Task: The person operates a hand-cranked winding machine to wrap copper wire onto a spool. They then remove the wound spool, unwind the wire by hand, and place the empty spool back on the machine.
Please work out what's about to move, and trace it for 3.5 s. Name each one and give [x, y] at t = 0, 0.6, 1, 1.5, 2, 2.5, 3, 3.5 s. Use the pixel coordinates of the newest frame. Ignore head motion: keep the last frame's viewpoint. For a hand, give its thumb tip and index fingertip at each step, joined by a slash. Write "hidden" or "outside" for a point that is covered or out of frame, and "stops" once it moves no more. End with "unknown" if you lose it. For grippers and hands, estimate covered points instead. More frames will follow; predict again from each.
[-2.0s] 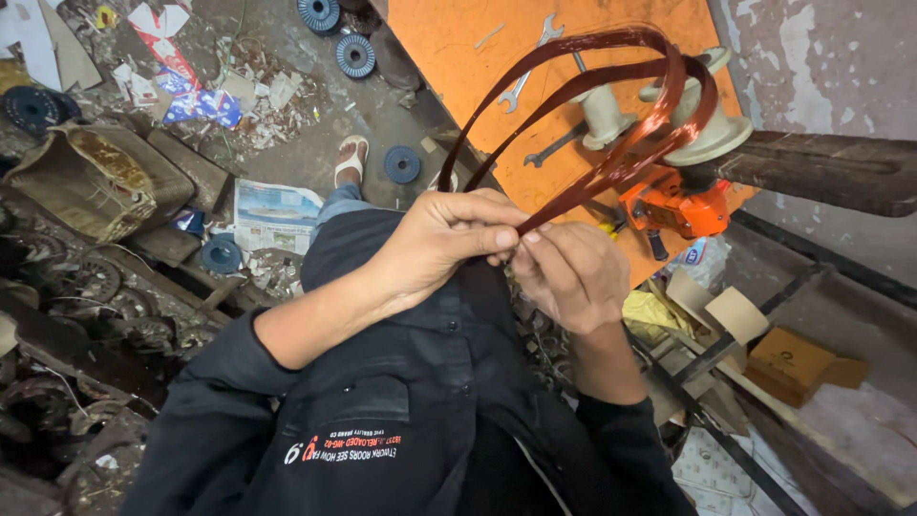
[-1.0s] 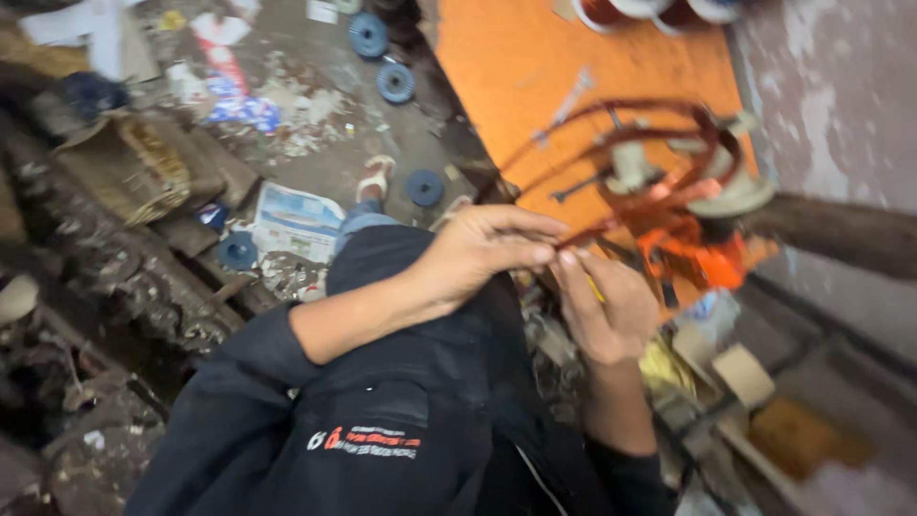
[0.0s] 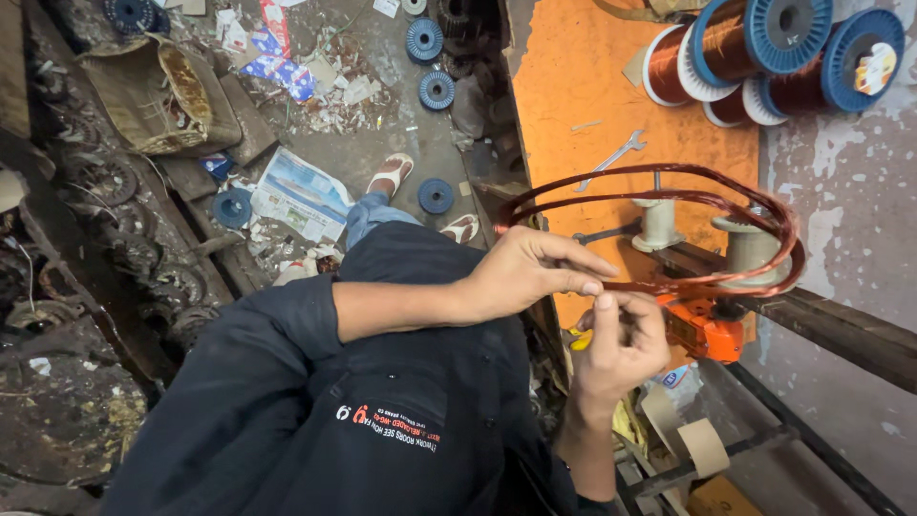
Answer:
coil of copper wire: [656, 232] [654, 233] [652, 230] [658, 222] [671, 242] [661, 244] [648, 299] [675, 385]
left hand: [592, 289]/[610, 272] [585, 279]/[600, 262] [586, 279]/[600, 261] [586, 270]/[595, 254] [591, 278]/[602, 259] [590, 276]/[601, 256] [576, 281]/[619, 275] [607, 320]/[639, 299]
right hand: [607, 295]/[607, 297] [595, 286]/[607, 289] [599, 283]/[605, 283] [610, 284]/[606, 282] [606, 285]/[623, 284] [625, 303]/[651, 309] [690, 350]/[711, 330] [737, 453]/[745, 451]

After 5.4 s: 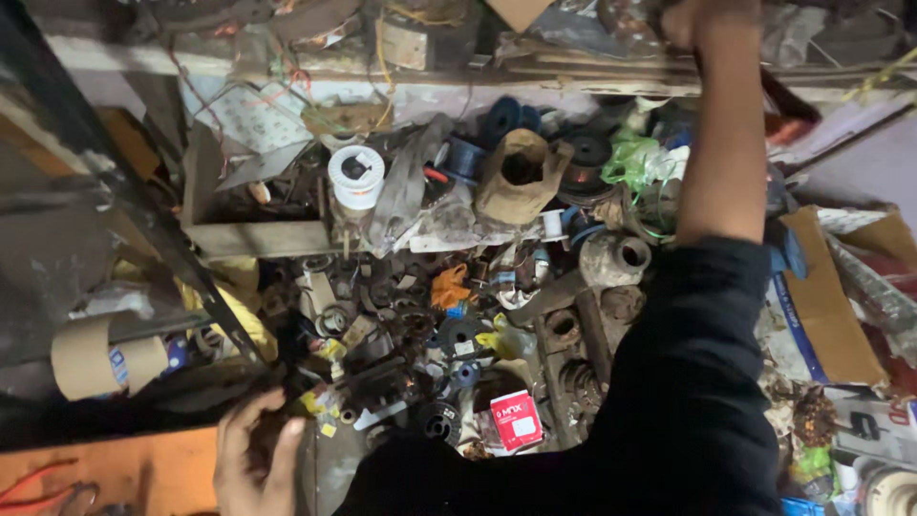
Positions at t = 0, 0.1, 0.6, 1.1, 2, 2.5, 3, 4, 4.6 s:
coil of copper wire: [767, 89] [784, 121] hidden hidden hidden hidden hidden hidden hidden
left hand: [293, 427]/[271, 405] [273, 454]/[253, 433] outside outside outside outside outside outside outside
right hand: [676, 14]/[690, 12] [683, 33]/[715, 5] [559, 305]/[591, 248] outside outside outside outside outside outside

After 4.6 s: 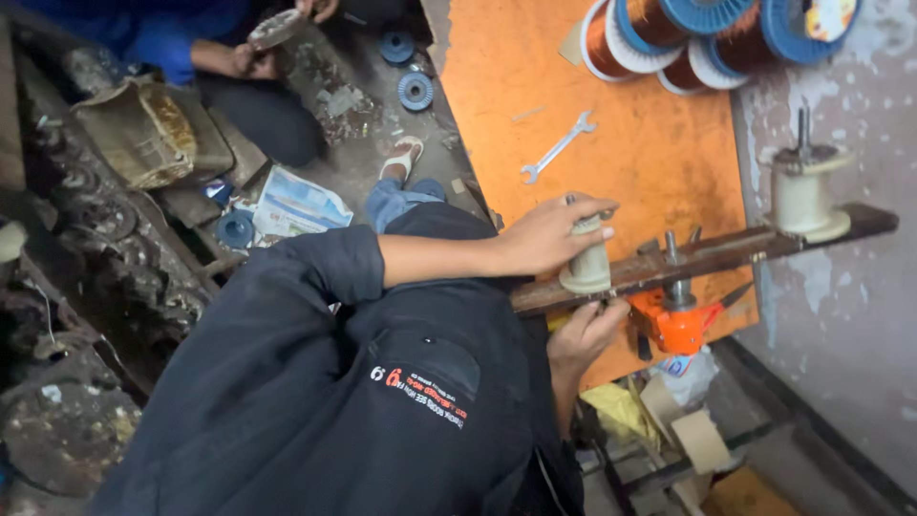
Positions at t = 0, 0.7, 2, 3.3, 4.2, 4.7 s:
wooden winding machine arm: [702, 258] [753, 257] [756, 256] [756, 256] [831, 283] [819, 290]
cream plastic spool on a bolt: [585, 255] [614, 255] [615, 247] [615, 247] [684, 293] [702, 286]
tan measuring tape: outside outside outside [681, 341] [599, 304] [612, 300]
left hand: [606, 232]/[612, 207] [606, 235]/[615, 205] [548, 33]/outside [595, 287]/[590, 264] [701, 299]/[764, 296] [717, 244]/[783, 257]
right hand: [591, 299]/[602, 289] [596, 300]/[603, 284] [618, 318]/[589, 314] outside/[885, 490] [665, 337]/[624, 313] [647, 335]/[634, 316]

